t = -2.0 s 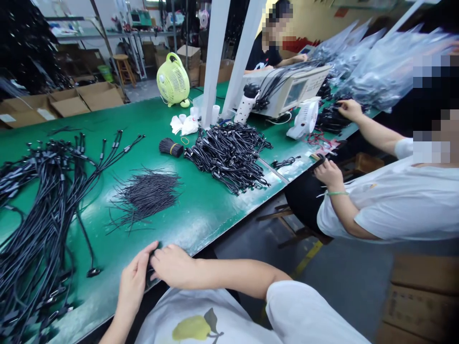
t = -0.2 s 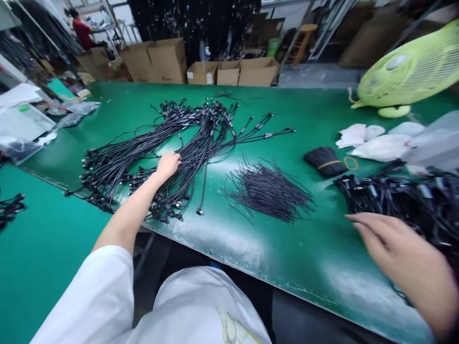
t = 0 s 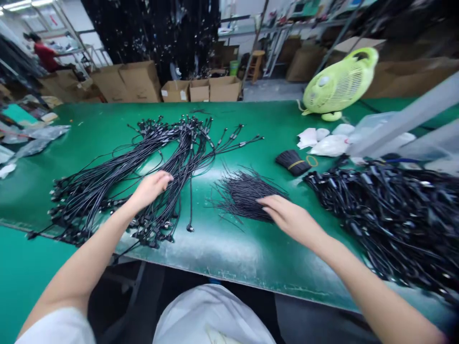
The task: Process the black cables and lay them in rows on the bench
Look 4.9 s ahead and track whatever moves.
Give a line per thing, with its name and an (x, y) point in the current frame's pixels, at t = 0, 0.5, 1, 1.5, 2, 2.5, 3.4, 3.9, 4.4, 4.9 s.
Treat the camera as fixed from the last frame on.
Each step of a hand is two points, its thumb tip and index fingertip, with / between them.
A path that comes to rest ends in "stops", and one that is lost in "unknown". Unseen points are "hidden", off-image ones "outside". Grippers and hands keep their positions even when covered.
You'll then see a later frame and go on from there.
black cable: (171, 179) (153, 195) (222, 181) (284, 298) (252, 251) (227, 230) (247, 278) (259, 297) (244, 311) outside
left hand: (169, 178)/(173, 182) (131, 233)/(135, 242) (159, 224)/(160, 235) (269, 304)/(270, 326) (225, 236)/(227, 246) (195, 241)/(196, 233) (257, 303)/(247, 307) (251, 288)/(259, 316) (254, 311)/(244, 325) (258, 339)/outside
right hand: (264, 209)/(253, 203) (166, 165)/(166, 165) (310, 190)/(306, 183) (310, 289)/(304, 286) (295, 321)/(291, 320) (273, 313)/(280, 309) (257, 257)/(243, 263) (286, 262)/(252, 255) (255, 311)/(251, 303) (251, 339)/(255, 331)

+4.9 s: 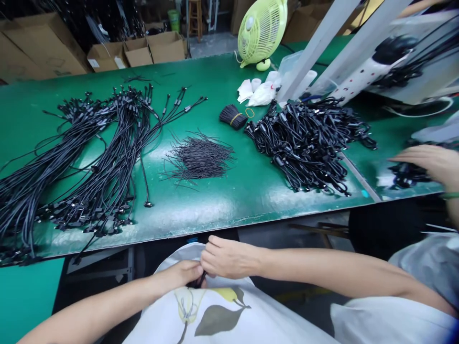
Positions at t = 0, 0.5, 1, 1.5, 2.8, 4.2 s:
black cable: (199, 277) (198, 260) (198, 259) (195, 252) (186, 205) (198, 231)
left hand: (207, 263)/(205, 281) (200, 250)/(200, 254) (198, 238)/(204, 254) (203, 259)/(202, 261) (188, 210)/(190, 219) (199, 228)/(200, 239)
right hand: (205, 265)/(209, 259) (206, 250)/(199, 239) (207, 238)/(199, 238) (207, 246)/(197, 240) (226, 172)/(228, 173) (199, 236)/(202, 234)

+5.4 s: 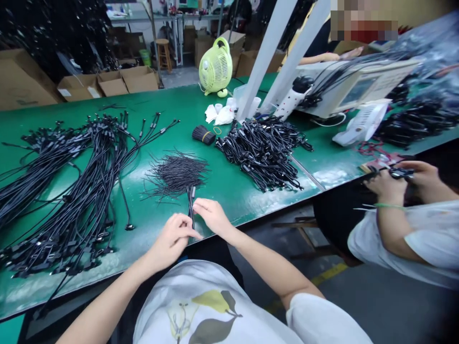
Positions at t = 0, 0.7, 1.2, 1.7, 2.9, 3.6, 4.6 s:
black cable: (191, 208) (181, 226) (187, 215) (188, 228) (114, 209) (47, 125) (177, 176)
left hand: (191, 232)/(201, 237) (177, 217)/(191, 228) (188, 218)/(194, 214) (174, 236)/(179, 227) (107, 225)/(121, 218) (37, 197)/(45, 190) (96, 212)/(98, 217)
right hand: (193, 205)/(196, 217) (186, 226)/(189, 229) (186, 222)/(193, 236) (201, 223)/(202, 218) (119, 195)/(113, 193) (41, 76)/(61, 88) (242, 155)/(242, 152)

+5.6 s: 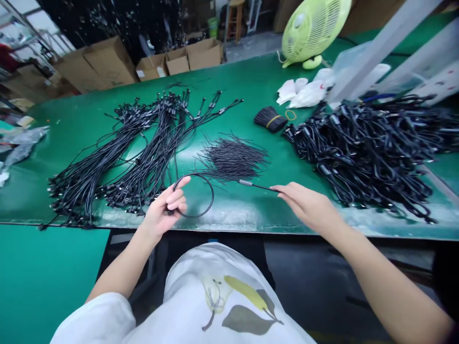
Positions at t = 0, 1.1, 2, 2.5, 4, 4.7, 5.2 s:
black cable: (208, 186) (202, 182) (223, 204) (222, 213) (228, 240) (225, 230) (216, 218)
left hand: (173, 185)/(183, 178) (182, 195)/(191, 189) (215, 204)/(219, 224) (213, 212)/(217, 229) (228, 240)/(227, 253) (226, 230)/(221, 241) (218, 216)/(214, 227)
right hand: (281, 195)/(272, 190) (289, 202)/(291, 205) (230, 192)/(230, 200) (239, 198)/(234, 215) (233, 244)/(235, 240) (229, 232)/(232, 234) (220, 224)/(224, 222)

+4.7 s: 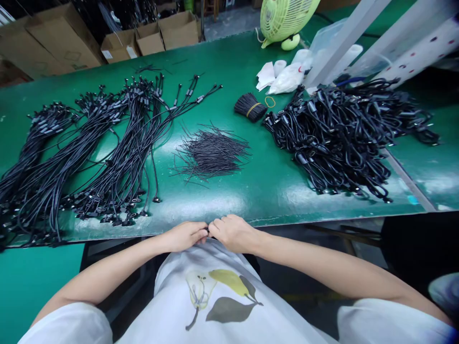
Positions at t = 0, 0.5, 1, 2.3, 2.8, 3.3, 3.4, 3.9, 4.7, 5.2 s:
black cable: (208, 230) (198, 220) (165, 198) hidden hidden (174, 216) (185, 202) (195, 200) (200, 207) (208, 207)
left hand: (208, 231)/(204, 242) (198, 219)/(195, 230) (161, 200)/(170, 207) unknown
right hand: (212, 232)/(216, 233) (202, 226)/(206, 222) (194, 163)/(193, 164) unknown

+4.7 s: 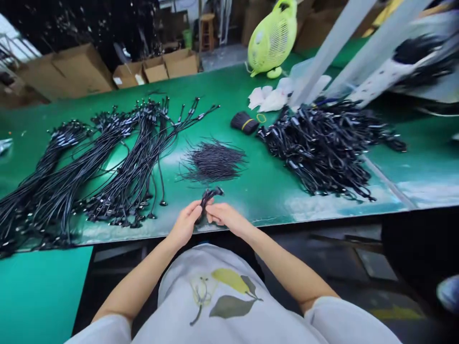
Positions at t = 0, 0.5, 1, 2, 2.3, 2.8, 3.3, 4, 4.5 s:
black cable: (205, 204) (212, 203) (215, 203) hidden hidden hidden hidden hidden hidden
black cable: hidden hidden hidden hidden hidden (163, 197) (148, 146) (210, 195) (189, 199)
left hand: (203, 202)/(208, 200) (213, 206)/(214, 217) (214, 202)/(219, 214) (204, 215)/(208, 214) (134, 193)/(135, 187) (145, 213)/(155, 200) (111, 206)/(117, 207) (189, 218)/(198, 219) (174, 193)/(183, 193)
right hand: (206, 203)/(212, 217) (208, 197)/(205, 201) (215, 196)/(209, 194) (344, 119)/(349, 114) (298, 143)/(293, 135) (175, 174)/(168, 166) unknown

